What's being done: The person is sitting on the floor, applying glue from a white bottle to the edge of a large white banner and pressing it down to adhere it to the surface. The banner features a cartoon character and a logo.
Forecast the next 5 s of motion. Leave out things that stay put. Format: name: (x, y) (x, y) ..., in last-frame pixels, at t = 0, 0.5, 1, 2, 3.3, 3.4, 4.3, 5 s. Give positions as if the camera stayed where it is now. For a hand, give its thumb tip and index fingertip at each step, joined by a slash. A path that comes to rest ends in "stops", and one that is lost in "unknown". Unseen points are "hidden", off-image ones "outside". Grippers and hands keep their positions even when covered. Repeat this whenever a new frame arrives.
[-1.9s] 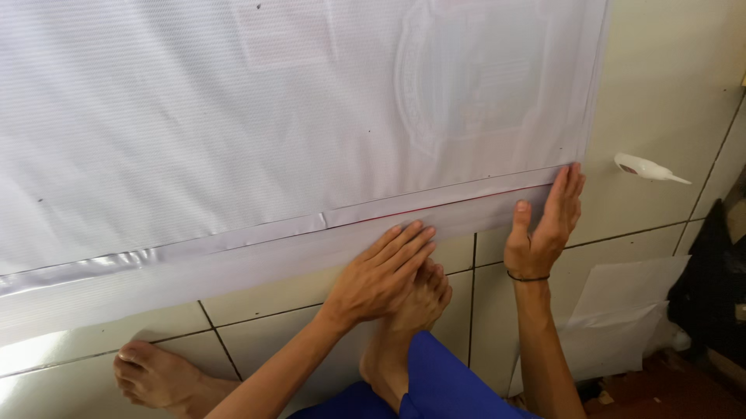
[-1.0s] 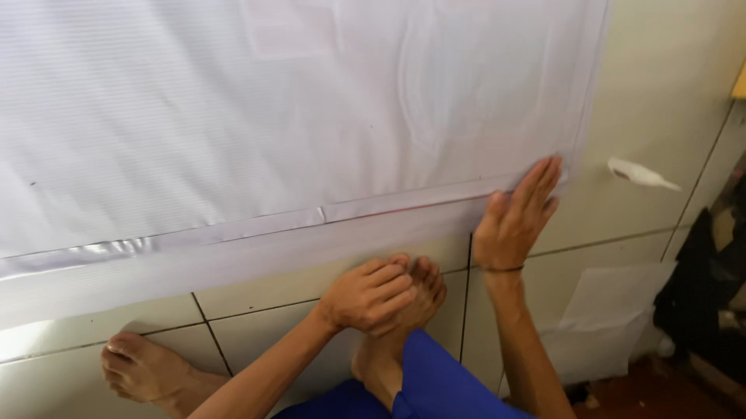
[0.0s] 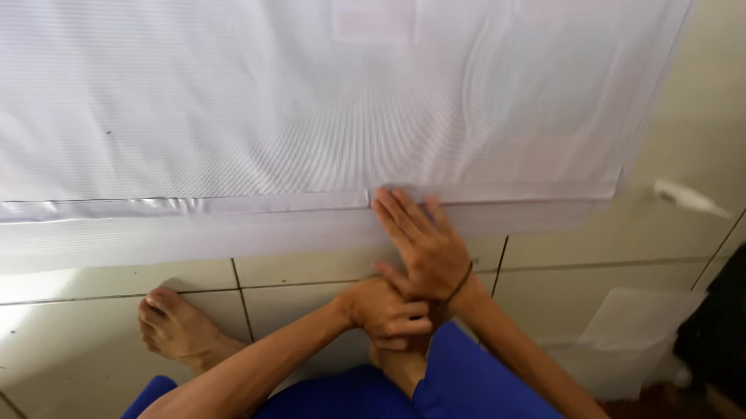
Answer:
left hand: (418, 350)/(419, 332) (421, 349)/(443, 332) (414, 343)/(433, 329) (431, 245)/(448, 197) (312, 122)/(304, 66) (312, 120)/(304, 63) (312, 121)/(298, 65) (312, 120)/(299, 75)
right hand: (373, 273)/(377, 210) (332, 251)/(368, 193) (425, 211)/(473, 168) (528, 217)/(563, 179) (535, 203)/(588, 182) (463, 204)/(529, 181) (497, 224)/(523, 188) (567, 199)/(625, 186)

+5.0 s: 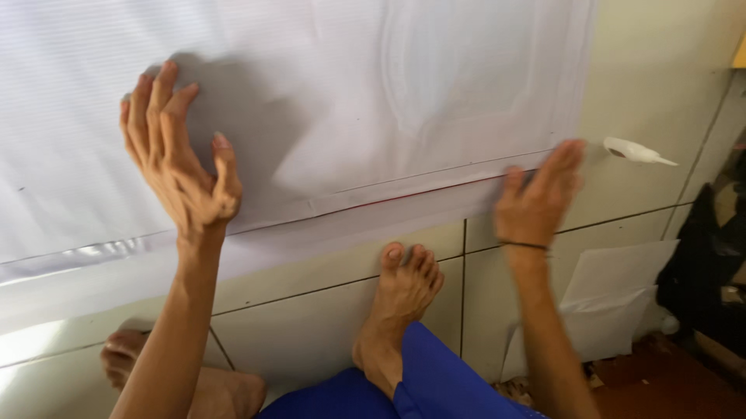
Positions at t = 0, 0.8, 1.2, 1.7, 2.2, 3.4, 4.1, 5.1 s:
left hand: (222, 142)/(200, 97) (194, 154)/(145, 85) (80, 203)/outside outside/(0, 123) outside (61, 245)/(124, 180) (66, 248)/outside (31, 262)/outside
right hand: (519, 173)/(571, 151) (267, 269)/(269, 212) (455, 194)/(495, 150) (277, 264)/(266, 215) (189, 321)/(182, 248) (315, 246)/(286, 200) (379, 249)/(365, 199) (467, 200)/(510, 164)

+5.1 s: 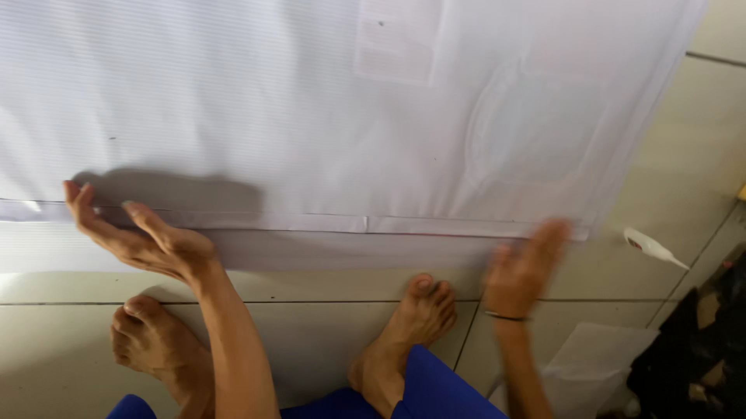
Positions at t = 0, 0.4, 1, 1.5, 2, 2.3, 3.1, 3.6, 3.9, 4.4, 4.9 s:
left hand: (122, 212)/(89, 194) (142, 214)/(116, 199) (416, 271)/(453, 229) (350, 281)/(373, 232) (430, 270)/(457, 223) (430, 272)/(460, 222) (424, 274)/(438, 220) (407, 278)/(447, 226) (432, 269)/(454, 216) (442, 221)/(473, 200) (500, 264)/(501, 210)
right hand: (507, 252)/(554, 230) (444, 251)/(454, 211) (470, 244)/(478, 235) (448, 254)/(466, 221) (439, 266)/(459, 227) (436, 268)/(461, 227) (465, 258)/(498, 222) (464, 259)/(500, 221) (434, 258)/(461, 216) (544, 248)/(496, 217) (541, 281)/(511, 214)

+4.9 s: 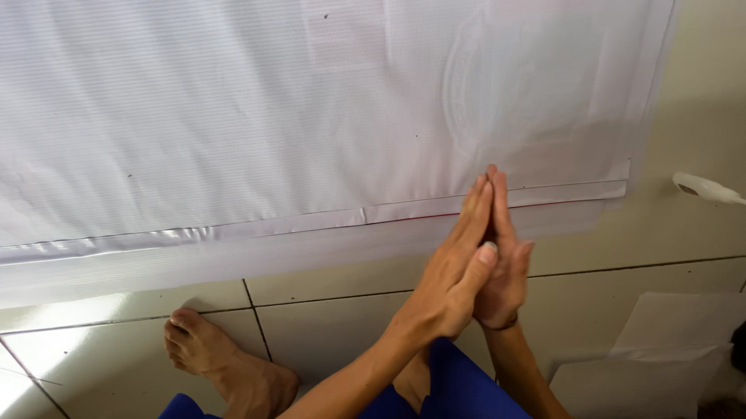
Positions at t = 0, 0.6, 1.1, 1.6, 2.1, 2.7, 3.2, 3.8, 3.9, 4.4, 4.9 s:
left hand: (470, 237)/(478, 182) (441, 202)/(488, 183) (468, 206)/(476, 201) (458, 225)/(471, 209) (445, 255)/(459, 205) (439, 257)/(455, 207) (420, 244)/(425, 209) (391, 227)/(386, 211) (392, 228)/(386, 213) (390, 230)/(391, 214) (349, 238)/(361, 214)
right hand: (533, 251)/(501, 183) (566, 225)/(525, 191) (557, 218)/(525, 217) (542, 216)/(561, 183) (496, 235)/(538, 188) (490, 239)/(523, 200) (612, 211)/(620, 186) (480, 230)/(486, 213) (447, 234)/(448, 215) (562, 222)/(584, 183) (359, 276)/(358, 221)

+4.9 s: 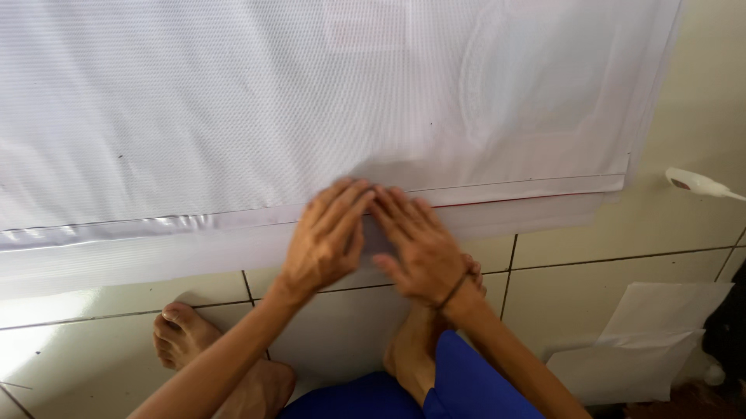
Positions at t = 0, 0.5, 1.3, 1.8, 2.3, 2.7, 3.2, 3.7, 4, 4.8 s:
left hand: (363, 225)/(377, 200) (500, 252)/(519, 202) (377, 261)/(383, 208) (321, 228)/(315, 210) (230, 242)/(216, 215) (300, 235)/(300, 213) (425, 218)/(416, 201) (491, 223)/(511, 197) (500, 209)/(510, 189) (523, 202)/(544, 181)
right hand: (371, 264)/(371, 208) (567, 208)/(597, 168) (468, 230)/(512, 176) (472, 230)/(511, 176) (496, 213)/(509, 203) (501, 209)/(513, 193) (503, 206)/(527, 182) (514, 207)/(530, 184) (514, 205)/(538, 181) (523, 202)/(544, 188)

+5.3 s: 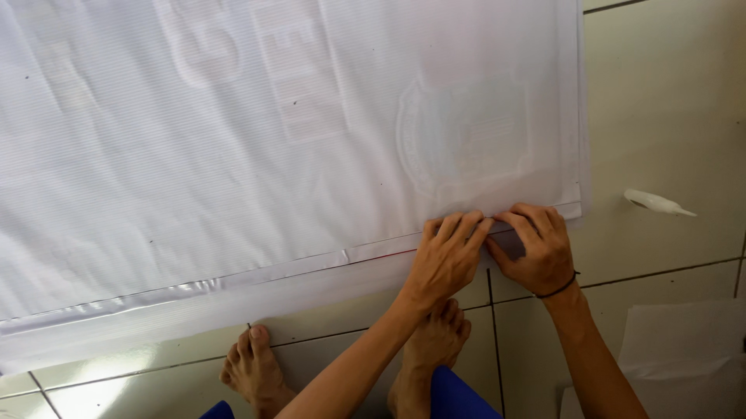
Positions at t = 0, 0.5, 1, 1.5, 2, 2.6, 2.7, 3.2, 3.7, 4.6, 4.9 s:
left hand: (473, 245)/(490, 229) (478, 248)/(488, 226) (472, 233)/(485, 225) (459, 257)/(477, 222) (424, 298)/(425, 248) (503, 269)/(517, 227) (482, 270)/(501, 231) (451, 269)/(466, 242) (362, 293)/(376, 264) (373, 207)/(356, 212) (369, 194)/(348, 214)
right hand: (484, 241)/(499, 223) (497, 239)/(513, 218) (495, 236)/(513, 222) (469, 261)/(475, 223) (500, 258)/(495, 223) (561, 225)/(568, 204) (557, 226)/(566, 209) (561, 224)/(565, 205) (430, 278)/(420, 253) (423, 191)/(453, 193) (423, 177)/(456, 185)

